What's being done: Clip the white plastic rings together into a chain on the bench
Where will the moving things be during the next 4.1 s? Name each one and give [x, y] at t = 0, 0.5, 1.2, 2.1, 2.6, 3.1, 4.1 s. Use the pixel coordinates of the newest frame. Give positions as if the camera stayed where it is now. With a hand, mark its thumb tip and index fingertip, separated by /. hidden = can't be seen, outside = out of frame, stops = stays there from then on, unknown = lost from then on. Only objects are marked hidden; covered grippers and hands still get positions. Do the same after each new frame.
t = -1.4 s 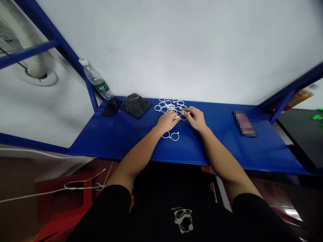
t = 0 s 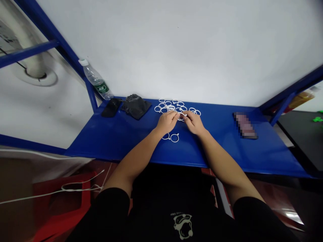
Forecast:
white plastic ring: [166, 136] [166, 136] [169, 128] [179, 121] [179, 123] [180, 118] hidden
white plastic ring: [175, 138] [175, 138] [175, 138] [175, 138] [175, 138] [175, 138] [176, 122]
left hand: [178, 113]/[178, 118] [179, 115]/[181, 113] [171, 126]/[168, 126] [178, 118]/[179, 119] [178, 119]/[179, 121] [179, 117]/[179, 117] [177, 120]/[179, 118]
right hand: [183, 116]/[179, 115] [187, 115]/[181, 116] [180, 118]/[177, 116] [180, 118]/[180, 121] [181, 119]/[181, 122] [183, 117]/[179, 118] [182, 115]/[178, 113]

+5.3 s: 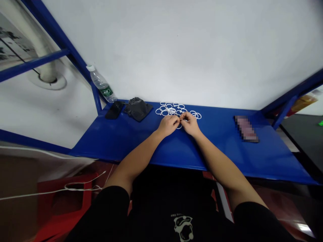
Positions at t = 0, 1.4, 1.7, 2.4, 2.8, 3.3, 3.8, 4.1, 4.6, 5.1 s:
left hand: [176, 122]/[178, 124] [173, 120]/[165, 109] [172, 117]/[168, 109] [178, 127]/[180, 124] [177, 124]/[178, 122] [178, 122]/[178, 114] [177, 119]/[176, 112] [177, 118]/[177, 111] [177, 118]/[180, 116] [177, 120]/[178, 122]
right hand: [181, 122]/[180, 120] [179, 117]/[179, 112] [182, 118]/[185, 121] [182, 122]/[179, 120] [183, 120]/[182, 118] [183, 117]/[182, 118] [183, 116]/[179, 114] [181, 117]/[179, 117] [180, 118]/[180, 120] [179, 121]/[180, 124]

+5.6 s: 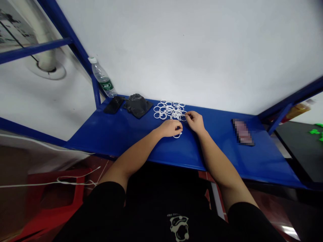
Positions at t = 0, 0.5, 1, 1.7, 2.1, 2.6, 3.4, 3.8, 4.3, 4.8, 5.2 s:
white plastic ring: hidden hidden [179, 117] [179, 119] [181, 122] [177, 132] [175, 135] stops
white plastic ring: hidden hidden hidden hidden hidden hidden [177, 118] [177, 118] [179, 119] [177, 127] [178, 129]
left hand: [180, 129]/[181, 131] [182, 133]/[183, 132] [176, 120]/[179, 117] [176, 120]/[177, 122] [172, 115]/[173, 115] [162, 114]/[163, 113] [175, 118]/[179, 117] [176, 119]/[178, 115] [176, 118]/[177, 116] [173, 120]/[176, 117] [173, 117]/[175, 116]
right hand: [186, 115]/[184, 116] [182, 121]/[178, 118] [183, 118]/[180, 117] [180, 120]/[178, 120] [180, 122]/[179, 123] [170, 136]/[175, 136] [178, 118]/[177, 116] [178, 118]/[177, 118] [178, 118]/[178, 119] [176, 128]/[177, 130] [177, 124]/[176, 125]

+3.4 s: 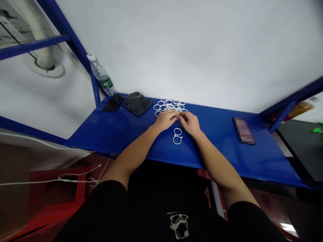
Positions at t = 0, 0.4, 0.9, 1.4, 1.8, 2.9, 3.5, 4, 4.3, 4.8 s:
white plastic ring: [178, 116] [177, 117] [179, 118] [176, 126] [178, 127] stops
right hand: [178, 116]/[177, 114] [178, 116]/[177, 116] [179, 116]/[178, 117] [176, 126]/[177, 128] [177, 123]/[176, 124] [180, 120]/[179, 121] [179, 117]/[180, 115] [180, 116]/[179, 115] [180, 116]/[179, 116] [180, 116]/[180, 117]

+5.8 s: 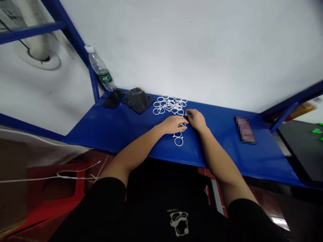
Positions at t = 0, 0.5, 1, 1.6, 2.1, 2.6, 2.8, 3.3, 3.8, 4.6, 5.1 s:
white plastic ring: [186, 114] [182, 113] [182, 114] [181, 123] [183, 123] [182, 126] stops
white plastic ring: hidden hidden hidden [162, 110] [162, 109] [182, 112] [182, 113] [180, 117] [180, 120] [180, 124] [178, 124]
left hand: [185, 127]/[188, 126] [182, 115]/[182, 115] [179, 116]/[179, 118] [163, 108]/[161, 106] [161, 111]/[163, 107] [179, 114]/[182, 112] [180, 114]/[182, 113] [180, 114]/[181, 115] [178, 113]/[181, 112] [180, 120]/[180, 119] [179, 116]/[179, 117]
right hand: [189, 115]/[185, 111] [184, 112]/[181, 112] [182, 115]/[181, 117] [179, 122]/[177, 123] [179, 121]/[176, 121] [181, 115]/[179, 113] [181, 115]/[179, 115] [182, 116]/[180, 117] [185, 117]/[180, 113] [184, 118]/[180, 116] [181, 115]/[178, 115]

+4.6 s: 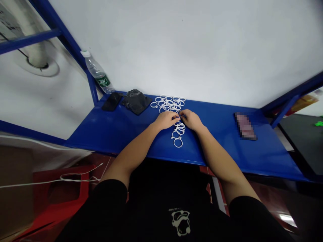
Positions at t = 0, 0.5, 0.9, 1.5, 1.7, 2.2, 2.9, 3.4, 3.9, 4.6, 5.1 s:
white plastic ring: hidden hidden hidden [167, 108] [162, 110] [168, 109] [178, 116] [178, 114] [176, 119] stops
white plastic ring: hidden hidden hidden hidden hidden hidden hidden hidden [167, 108] [174, 111] [178, 113]
left hand: [179, 119]/[179, 118] [178, 115]/[178, 116] [177, 115]/[177, 117] [168, 109]/[168, 107] [163, 110]/[161, 107] [168, 107]/[170, 107] [177, 114]/[180, 115] [168, 109]/[172, 106] [167, 111]/[170, 109] [171, 109]/[173, 110] [177, 112]/[179, 109]
right hand: [182, 117]/[178, 115] [179, 114]/[176, 114] [179, 114]/[178, 115] [181, 114]/[179, 115] [178, 118]/[177, 119] [179, 114]/[177, 113] [179, 114]/[179, 115] [179, 113]/[179, 114] [175, 119]/[174, 120] [178, 116]/[176, 112] [179, 113]/[177, 112]

